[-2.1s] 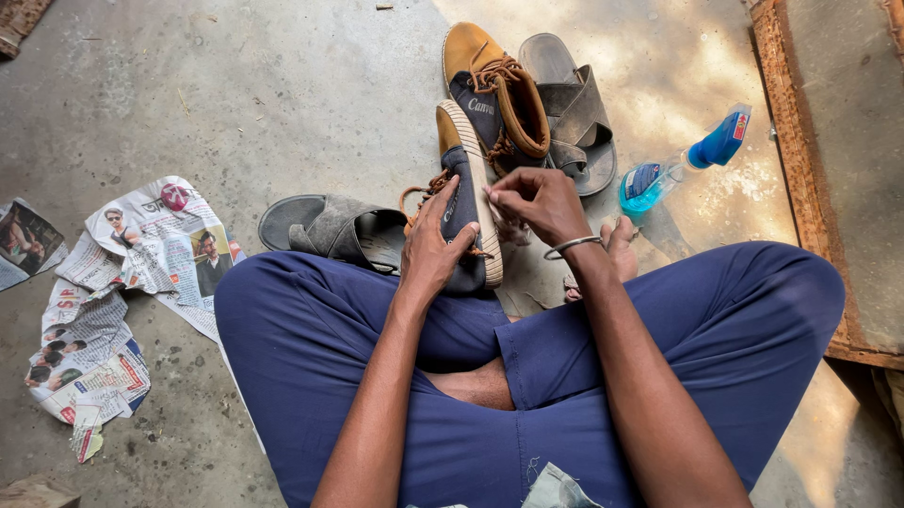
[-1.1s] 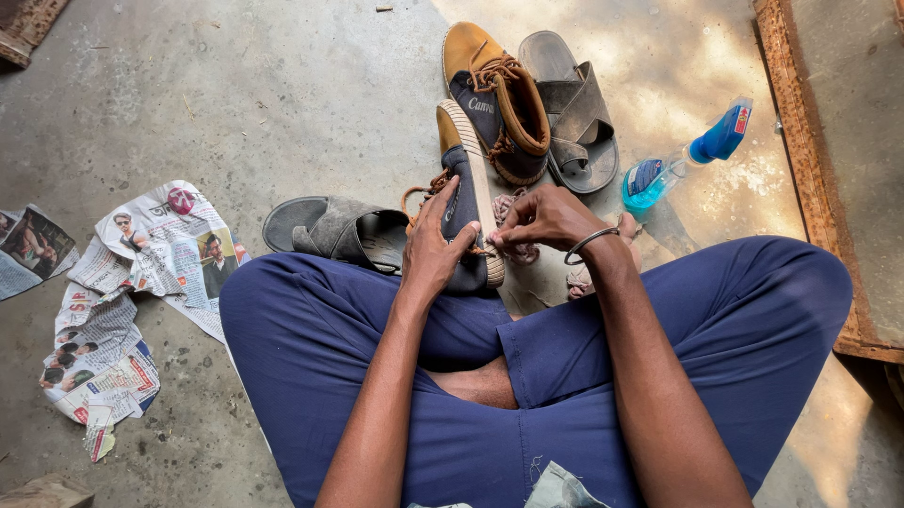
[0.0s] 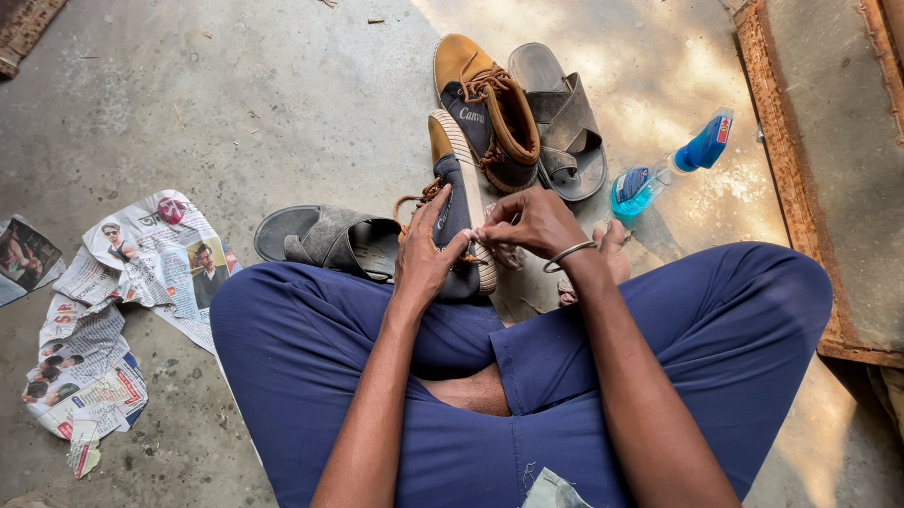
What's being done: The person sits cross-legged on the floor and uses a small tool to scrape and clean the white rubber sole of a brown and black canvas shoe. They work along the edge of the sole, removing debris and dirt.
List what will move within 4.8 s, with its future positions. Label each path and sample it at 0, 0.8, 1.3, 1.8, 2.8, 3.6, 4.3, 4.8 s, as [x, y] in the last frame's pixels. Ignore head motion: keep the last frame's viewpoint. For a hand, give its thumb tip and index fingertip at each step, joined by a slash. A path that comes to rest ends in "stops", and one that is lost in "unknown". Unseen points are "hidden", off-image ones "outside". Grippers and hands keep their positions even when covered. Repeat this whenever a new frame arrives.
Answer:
small scraping tool: [473, 236] [473, 207] [475, 197] [477, 198] [475, 196] stops
right hand: [480, 234]/[494, 227] [480, 205]/[486, 203] [480, 199]/[483, 195] stops

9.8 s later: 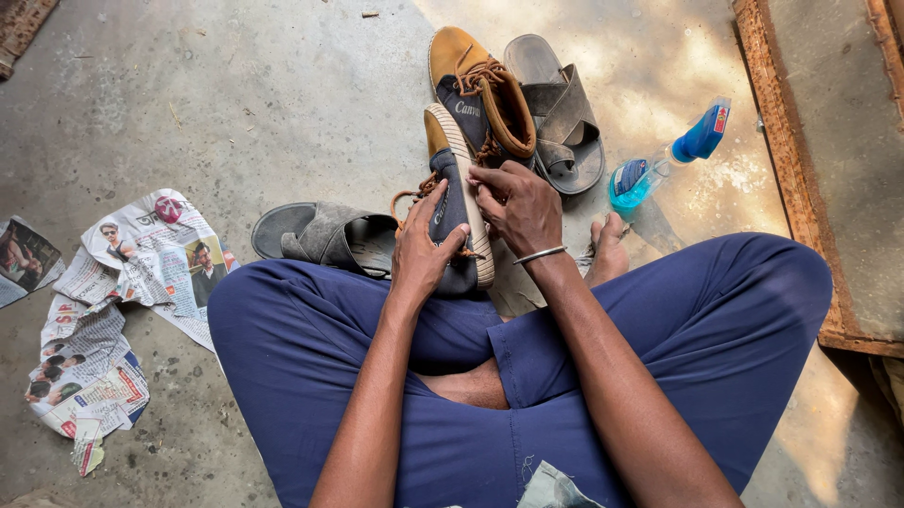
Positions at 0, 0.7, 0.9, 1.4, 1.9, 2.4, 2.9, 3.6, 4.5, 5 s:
small scraping tool: [470, 179] [462, 181] [460, 175] [461, 179] [457, 173] [465, 170] [463, 171] [466, 172] [476, 209] [474, 197]
right hand: [475, 186]/[474, 174] [467, 184]/[468, 178] [468, 183]/[466, 171] [472, 189]/[465, 178] [465, 182]/[465, 175] [473, 184]/[465, 172] [471, 176]/[471, 167] [478, 182]/[469, 167] [484, 213]/[490, 216] [486, 198]/[485, 192]

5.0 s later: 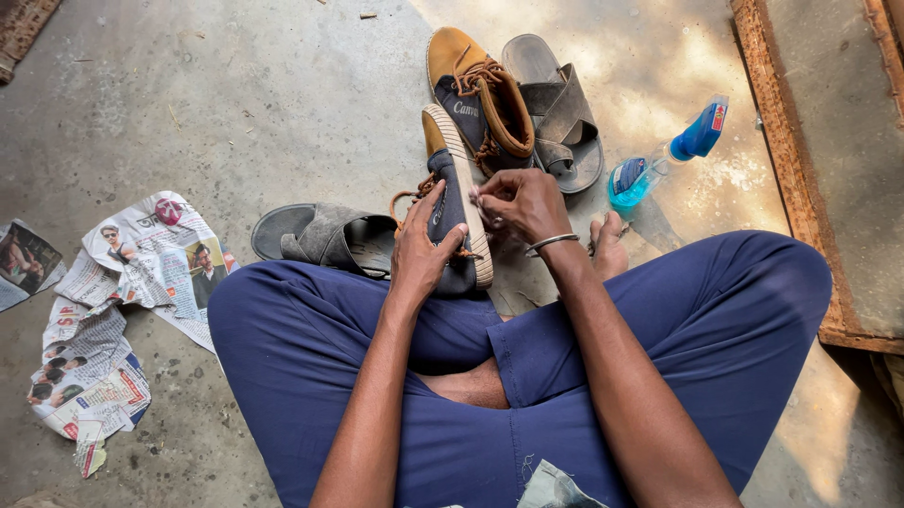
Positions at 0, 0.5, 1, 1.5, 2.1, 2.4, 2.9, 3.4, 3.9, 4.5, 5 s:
small scraping tool: [473, 196] [488, 231] [486, 230] [476, 217] [465, 185] [474, 183] [470, 173] [462, 171] stops
right hand: [485, 197]/[484, 191] [488, 228]/[486, 221] [489, 233]/[492, 227] [484, 216]/[492, 210] [474, 185]/[476, 178] [482, 185]/[486, 179] [480, 181]/[480, 170] [470, 180]/[474, 173] [468, 178]/[471, 165] stops

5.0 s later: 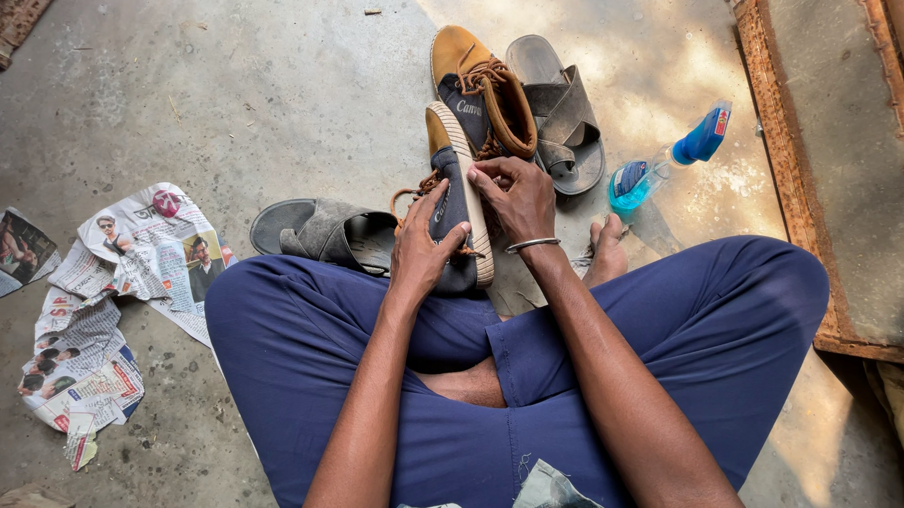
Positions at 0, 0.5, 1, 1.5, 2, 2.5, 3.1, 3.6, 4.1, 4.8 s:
small scraping tool: [469, 169] [474, 181] [475, 182] [485, 232] [477, 204] [476, 202] [473, 184] [473, 180] [477, 173] [473, 173]
right hand: [472, 172]/[479, 165] [478, 183]/[482, 183] [479, 180]/[483, 180] [486, 229]/[500, 233] [481, 202]/[486, 204] [482, 201]/[490, 198] [480, 185]/[483, 186] [479, 179]/[484, 175] [483, 174]/[486, 168] [479, 175]/[479, 168]

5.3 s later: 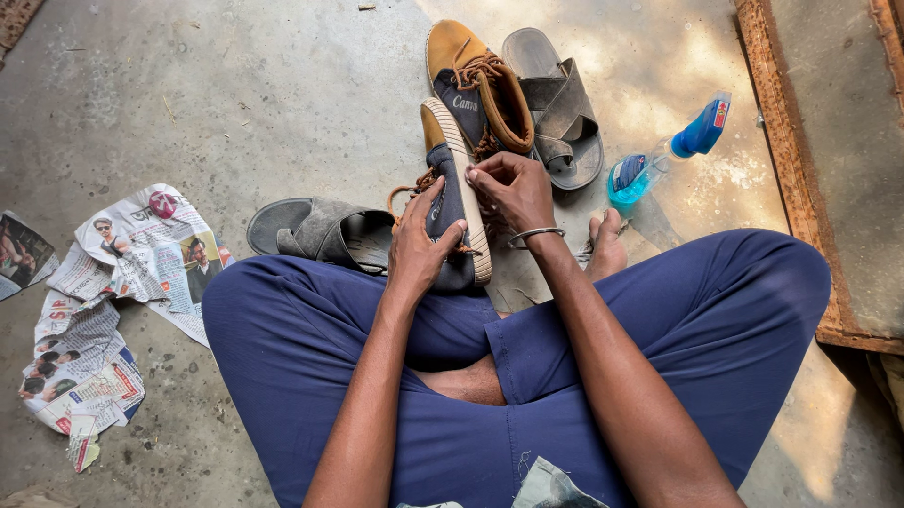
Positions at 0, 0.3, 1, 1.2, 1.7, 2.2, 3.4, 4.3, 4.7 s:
small scraping tool: [469, 171] [474, 186] [470, 173] [468, 163] [470, 165] [472, 189] [473, 157] [474, 188] [479, 172]
right hand: [473, 172]/[474, 170] [476, 182]/[479, 188] [472, 175]/[472, 169] [474, 164]/[475, 158] [473, 166]/[475, 156] [476, 187]/[478, 180] [482, 160]/[483, 152] [483, 189]/[482, 182] [486, 173]/[486, 170]

